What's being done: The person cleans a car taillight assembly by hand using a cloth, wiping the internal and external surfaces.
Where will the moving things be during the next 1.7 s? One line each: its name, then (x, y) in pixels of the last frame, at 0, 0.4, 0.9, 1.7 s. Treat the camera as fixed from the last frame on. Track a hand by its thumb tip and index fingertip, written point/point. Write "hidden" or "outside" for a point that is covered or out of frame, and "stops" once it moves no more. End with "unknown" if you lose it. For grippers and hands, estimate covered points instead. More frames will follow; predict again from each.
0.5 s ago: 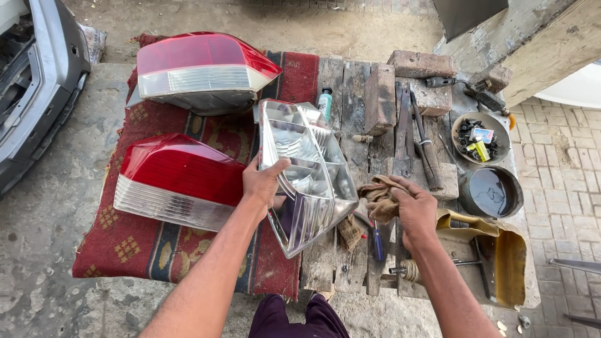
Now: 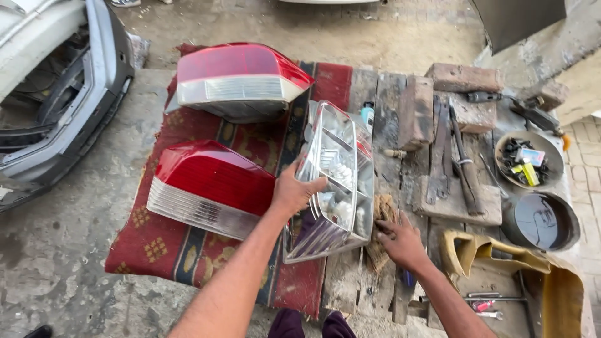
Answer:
brown cloth rag: (383, 221) (388, 227) (360, 222) (356, 244)
left hand: (331, 185)/(311, 163) (328, 175)/(308, 148) (336, 184)/(316, 148) (324, 175)/(309, 153)
right hand: (376, 235)/(375, 222) (403, 227)/(404, 220) (357, 229)/(357, 209) (359, 248)/(363, 253)

